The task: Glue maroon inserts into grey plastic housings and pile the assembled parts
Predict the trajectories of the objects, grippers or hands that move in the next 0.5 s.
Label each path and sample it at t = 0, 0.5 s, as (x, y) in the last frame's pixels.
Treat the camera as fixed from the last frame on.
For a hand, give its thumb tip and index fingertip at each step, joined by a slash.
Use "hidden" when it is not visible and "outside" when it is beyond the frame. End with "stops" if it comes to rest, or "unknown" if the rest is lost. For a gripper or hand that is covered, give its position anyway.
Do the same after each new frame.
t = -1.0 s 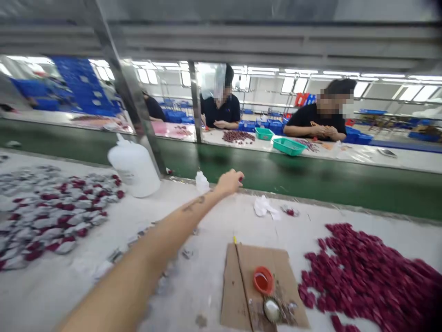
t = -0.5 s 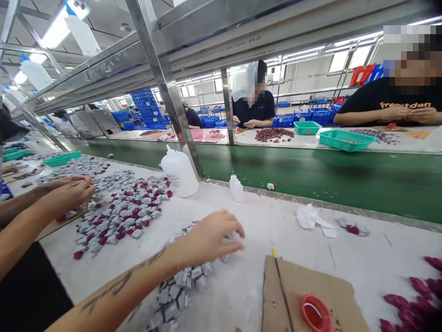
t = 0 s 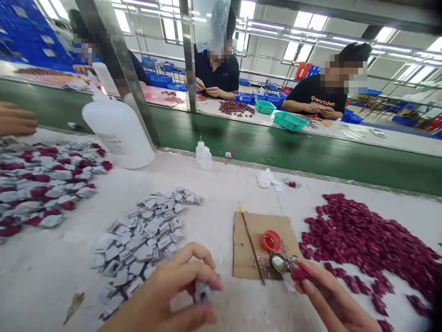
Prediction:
grey plastic housing: (202, 292) outside
left hand: (209, 299)/(220, 289) outside

